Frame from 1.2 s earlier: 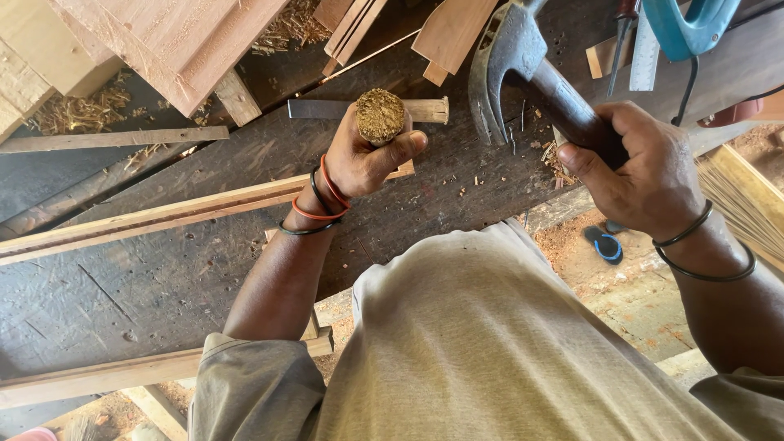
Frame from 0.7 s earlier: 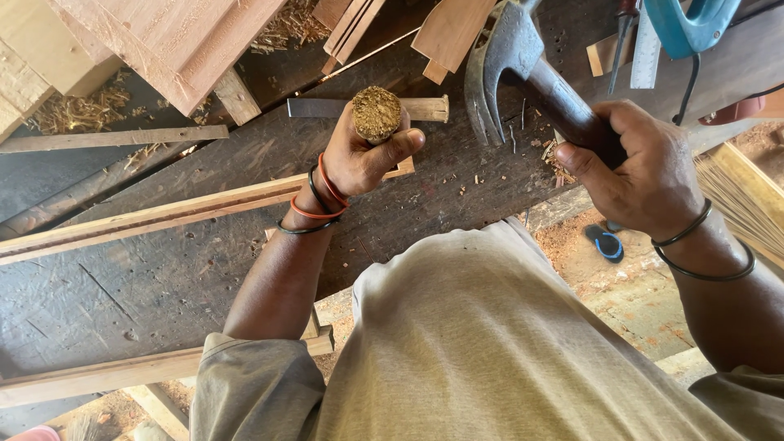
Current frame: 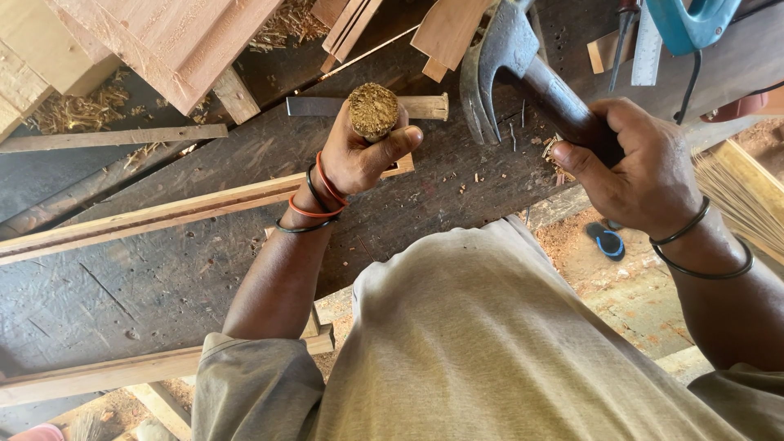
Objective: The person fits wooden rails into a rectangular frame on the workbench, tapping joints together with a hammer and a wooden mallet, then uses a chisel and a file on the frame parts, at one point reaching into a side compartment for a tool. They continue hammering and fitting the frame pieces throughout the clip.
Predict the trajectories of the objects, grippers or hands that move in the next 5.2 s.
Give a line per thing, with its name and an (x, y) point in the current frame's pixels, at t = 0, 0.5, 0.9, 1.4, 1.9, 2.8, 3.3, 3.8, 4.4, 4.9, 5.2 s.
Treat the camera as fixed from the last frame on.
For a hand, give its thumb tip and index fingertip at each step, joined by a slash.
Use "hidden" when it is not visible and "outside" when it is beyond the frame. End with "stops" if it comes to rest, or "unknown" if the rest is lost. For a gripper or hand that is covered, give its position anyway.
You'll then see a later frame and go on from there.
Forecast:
claw hammer with wooden handle: (538, 76) (534, 75) (530, 74) (526, 74) (432, 160) (425, 163) (426, 176) (442, 181) (478, 167) (502, 158) (481, 163)
chisel with round mushroomed wooden handle: (372, 111) (369, 110) (366, 109) (369, 114) (375, 116) (383, 120) (384, 133) (403, 143) (325, 195) (344, 213) (341, 215)
left hand: (418, 135)/(396, 146) (416, 134)/(394, 142) (413, 132)/(394, 139) (415, 136)/(392, 147) (407, 153)/(403, 140) (391, 160)/(395, 131) (400, 161)/(400, 146) (409, 167)/(409, 143) (387, 192)/(377, 190) (400, 207)/(364, 212) (397, 212)/(375, 215)
right hand: (556, 150)/(580, 129) (555, 150)/(577, 127) (552, 149)/(571, 130) (553, 152)/(571, 132) (514, 213)/(542, 167) (507, 212)/(530, 172) (506, 217)/(530, 180) (514, 219)/(533, 185) (525, 218)/(545, 175) (537, 217)/(559, 169) (530, 219)/(552, 170)

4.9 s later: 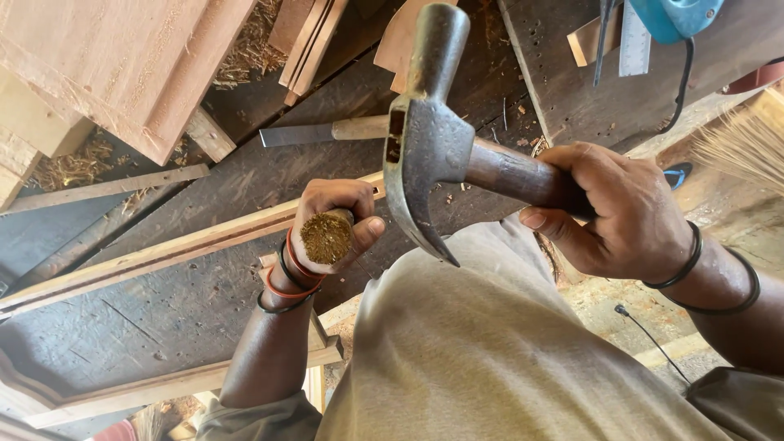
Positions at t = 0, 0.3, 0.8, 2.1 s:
claw hammer with wooden handle: (480, 163) (459, 171) (455, 176) (379, 275)
left hand: (383, 223)/(349, 231) (381, 229)/(362, 232) (383, 224)/(387, 214) (388, 221)/(351, 230)
right hand: (523, 220)/(541, 168) (515, 224)/(533, 171) (513, 228)/(531, 175) (469, 279)/(483, 220)

